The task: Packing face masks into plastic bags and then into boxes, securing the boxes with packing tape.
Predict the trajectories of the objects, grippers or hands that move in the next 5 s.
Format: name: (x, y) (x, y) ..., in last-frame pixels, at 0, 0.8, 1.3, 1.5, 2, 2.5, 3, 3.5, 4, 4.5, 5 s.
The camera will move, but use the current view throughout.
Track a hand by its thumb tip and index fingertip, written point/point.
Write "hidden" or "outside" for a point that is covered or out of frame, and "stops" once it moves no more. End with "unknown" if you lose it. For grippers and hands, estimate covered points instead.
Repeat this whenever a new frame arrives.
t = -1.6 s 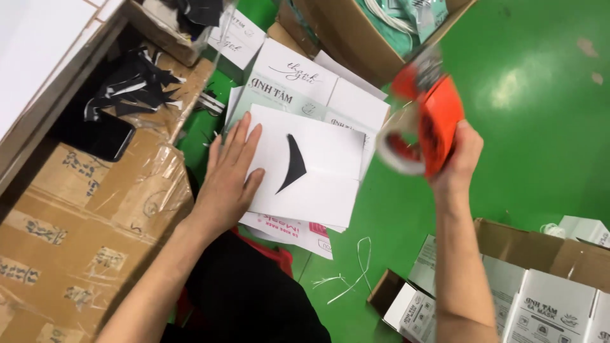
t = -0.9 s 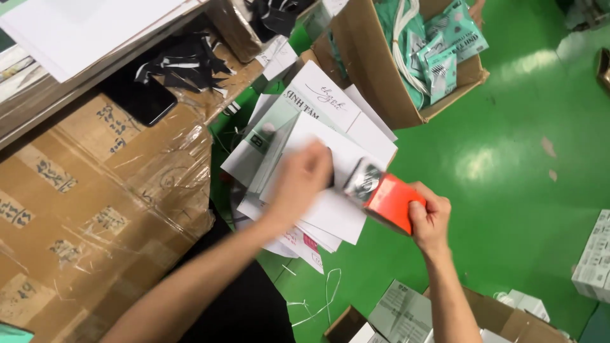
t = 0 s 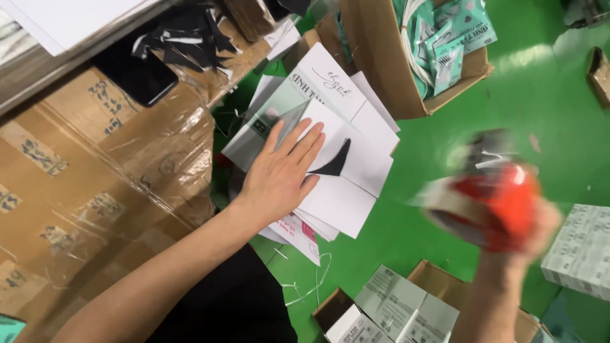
orange tape dispenser with tape roll: (486, 198) (476, 186) (490, 273) (459, 298) (200, 183) (120, 168) (128, 177) stops
white and green mask box: (316, 170) (310, 174) (311, 207) stops
stack of black face masks: hidden hidden hidden hidden hidden hidden outside (58, 282) (25, 264) outside outside
left hand: (317, 180)/(319, 137) (343, 199)/(351, 152) (378, 302)/(382, 242) (359, 333)/(347, 262) outside unknown
right hand: (489, 197)/(474, 200) (510, 202)/(486, 164) (455, 291)/(451, 240) (428, 310)/(399, 233) (215, 198)/(212, 178) (136, 202)/(132, 169) (95, 275)/(63, 245) (105, 276)/(91, 212) (63, 227)/(43, 197) outside (11, 330)/outside

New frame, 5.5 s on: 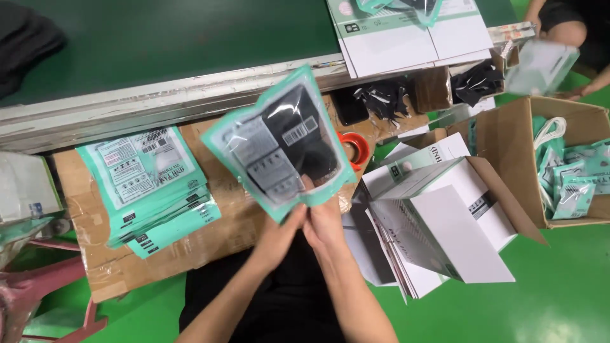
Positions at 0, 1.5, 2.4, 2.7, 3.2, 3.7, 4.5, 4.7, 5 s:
orange tape dispenser with tape roll: (355, 151) (355, 151) (362, 179) (388, 191) (373, 201) (307, 270) (296, 261) stops
stack of black face masks: (297, 143) hidden (238, 153) (232, 151) stops
teal plastic mask bag: (281, 143) (269, 219) (243, 155) (238, 152) stops
left hand: (296, 208)/(297, 197) (283, 211)/(275, 207) (291, 198)/(283, 167) (330, 216)/(332, 185) (315, 226)/(315, 192) (290, 211)/(312, 192) (293, 240)/(297, 220) (293, 241)/(292, 224) (299, 242)/(304, 218)
right hand: (304, 182)/(305, 185) (299, 215)/(304, 209) (381, 179)/(369, 174) (403, 192)/(387, 198) (402, 208)/(374, 196) (314, 269)/(314, 239) (311, 263)/(313, 259) (310, 267)/(312, 262) (309, 262)/(312, 257)

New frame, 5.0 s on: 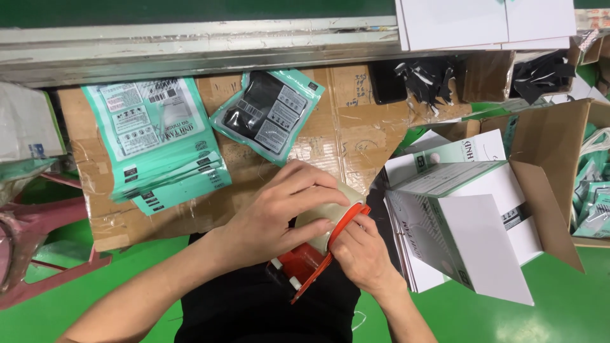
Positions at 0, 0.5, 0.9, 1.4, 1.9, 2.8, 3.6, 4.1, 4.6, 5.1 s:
orange tape dispenser with tape roll: (317, 246) (316, 249) (317, 251) (321, 250) (319, 251) (315, 254) (310, 255) (316, 254) (330, 249) (329, 246)

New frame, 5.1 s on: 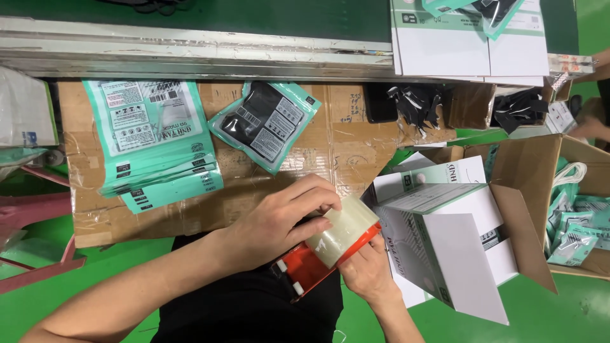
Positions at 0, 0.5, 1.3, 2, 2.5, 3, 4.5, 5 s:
orange tape dispenser with tape roll: (329, 244) (328, 243) (326, 236) (321, 237) (319, 238) (318, 250) (315, 248) (323, 244)
left hand: (329, 227)/(335, 208) (328, 224)/(333, 204) (318, 209)/(314, 205) (324, 209)/(319, 201) (319, 192)/(330, 178) (340, 223)/(352, 205) (337, 223)/(337, 216) (341, 219)/(341, 204)

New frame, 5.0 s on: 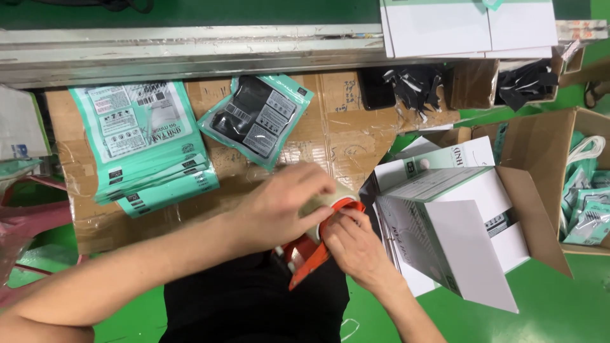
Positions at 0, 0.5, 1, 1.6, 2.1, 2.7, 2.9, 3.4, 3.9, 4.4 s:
orange tape dispenser with tape roll: (316, 238) (316, 229) (321, 221) (346, 173) (353, 137) (365, 136) stops
stack of black face masks: hidden hidden hidden outside outside (337, 136) (287, 179) (283, 189) (281, 148) (180, 152)
teal plastic mask bag: (137, 132) (137, 132) (137, 132) (137, 132) (137, 132) (137, 132) (137, 132) (137, 132) (130, 120) (123, 133)
left hand: (330, 212)/(329, 197) (325, 190)/(321, 187) (319, 177)/(311, 176) (282, 105)/(291, 69) outside (287, 130)/(301, 109) (277, 210)/(265, 148) (289, 208)/(263, 143) (158, 154)/(150, 138) (151, 154)/(147, 144)
right hand: (331, 243)/(327, 232) (329, 233)/(322, 215) (336, 234)/(330, 220) (343, 197)/(355, 171) (353, 155)/(373, 118) (339, 155)/(370, 120) (298, 193)/(329, 139) (283, 204)/(312, 151) (306, 150)/(306, 131) (202, 138)/(201, 120)

